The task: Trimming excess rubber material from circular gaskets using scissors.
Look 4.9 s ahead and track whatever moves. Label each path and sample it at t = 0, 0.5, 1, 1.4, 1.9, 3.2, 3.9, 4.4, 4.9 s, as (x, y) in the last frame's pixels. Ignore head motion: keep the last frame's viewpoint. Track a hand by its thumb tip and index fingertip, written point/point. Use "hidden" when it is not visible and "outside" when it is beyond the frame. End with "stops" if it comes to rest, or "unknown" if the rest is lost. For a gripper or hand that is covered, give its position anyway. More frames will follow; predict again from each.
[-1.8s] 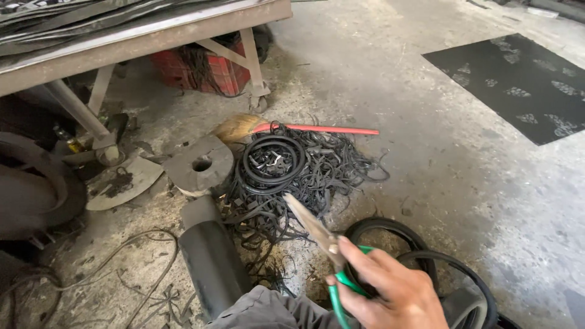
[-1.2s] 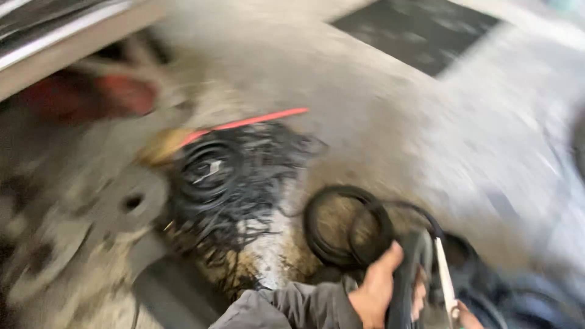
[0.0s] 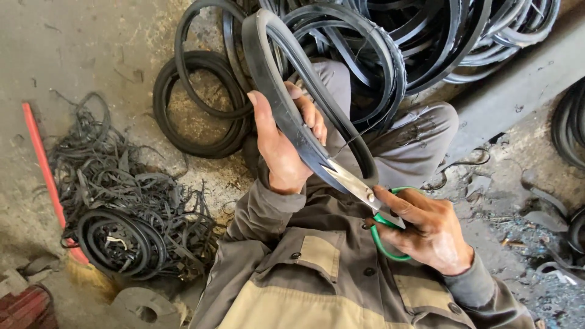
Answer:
green-handled scissors: (371, 197) (364, 189) (363, 192) (362, 191) (364, 189) (364, 181) (370, 203) (365, 201) (370, 196)
wide black rubber ring gasket: (309, 105) (309, 103) (307, 103) (308, 101) (315, 105) (324, 112) (311, 109) (315, 112) (322, 108)
left hand: (249, 97)/(298, 95) (254, 93)/(302, 92) (246, 90)/(296, 87) (247, 91)/(297, 90) (265, 102)/(313, 99) (309, 151)/(344, 146) (245, 82)/(310, 80) (239, 92)/(297, 84) (263, 94)/(319, 90)
right hand: (380, 225)/(377, 187) (363, 216)/(372, 178) (363, 215)/(370, 179) (362, 215)/(370, 179) (363, 214)/(373, 179) (358, 209)/(372, 173) (369, 226)/(380, 190) (363, 227)/(375, 189) (365, 222)/(380, 185)

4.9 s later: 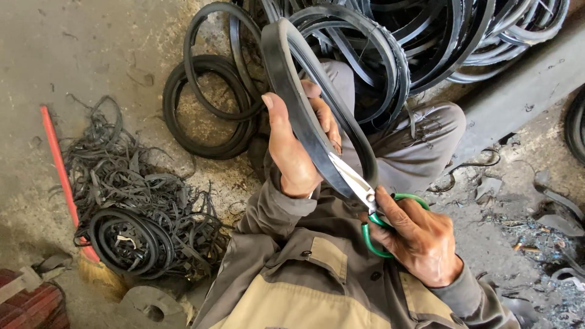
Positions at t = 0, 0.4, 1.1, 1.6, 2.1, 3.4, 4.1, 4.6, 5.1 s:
green-handled scissors: (370, 197) (372, 195) (373, 188) (371, 182) (377, 185) (367, 212) hidden hidden hidden
wide black rubber ring gasket: (319, 111) (323, 110) (327, 112) (329, 111) (334, 121) (306, 124) (345, 153) (330, 133) (307, 147)
left hand: (260, 100)/(316, 93) (271, 107)/(326, 97) (298, 126)/(344, 113) (311, 138)/(352, 126) (302, 128)/(353, 122) (236, 106)/(297, 98) (281, 117)/(339, 126) (288, 106)/(335, 108) (246, 123)/(307, 116)
right hand: (366, 223)/(379, 186) (366, 220)/(383, 183) (368, 217)/(382, 178) (366, 211)/(382, 173) (370, 214)/(385, 176) (367, 239)/(375, 199) unknown

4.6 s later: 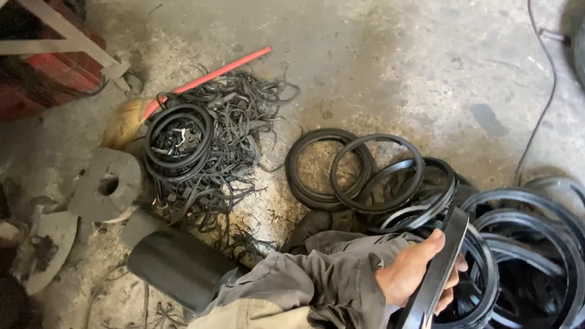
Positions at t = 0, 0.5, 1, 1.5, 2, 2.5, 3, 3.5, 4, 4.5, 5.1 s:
wide black rubber ring gasket: (436, 279) (447, 276) (471, 273) (470, 275) (476, 278) (470, 280) (473, 280) (478, 278) (477, 281) (478, 284) (468, 285)
left hand: (436, 235)/(459, 274) (437, 221)/(462, 262) (454, 228)/(471, 260) (454, 237)/(464, 270) (459, 241)/(469, 275) (455, 239)/(467, 270) (461, 251)/(462, 284) (461, 249)/(469, 282) (462, 248)/(470, 281) (462, 253)/(468, 286) (451, 271)/(456, 301)

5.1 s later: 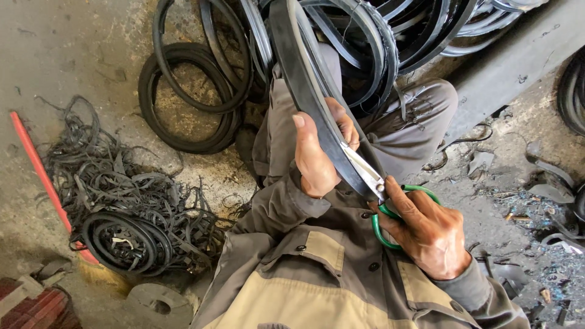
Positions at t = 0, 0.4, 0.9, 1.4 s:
wide black rubber ring gasket: (323, 96) (324, 99) (328, 99) (332, 109)
left hand: (292, 119)/(340, 112) (306, 129)/(351, 120) (319, 136)/(359, 128) (307, 121)/(350, 119)

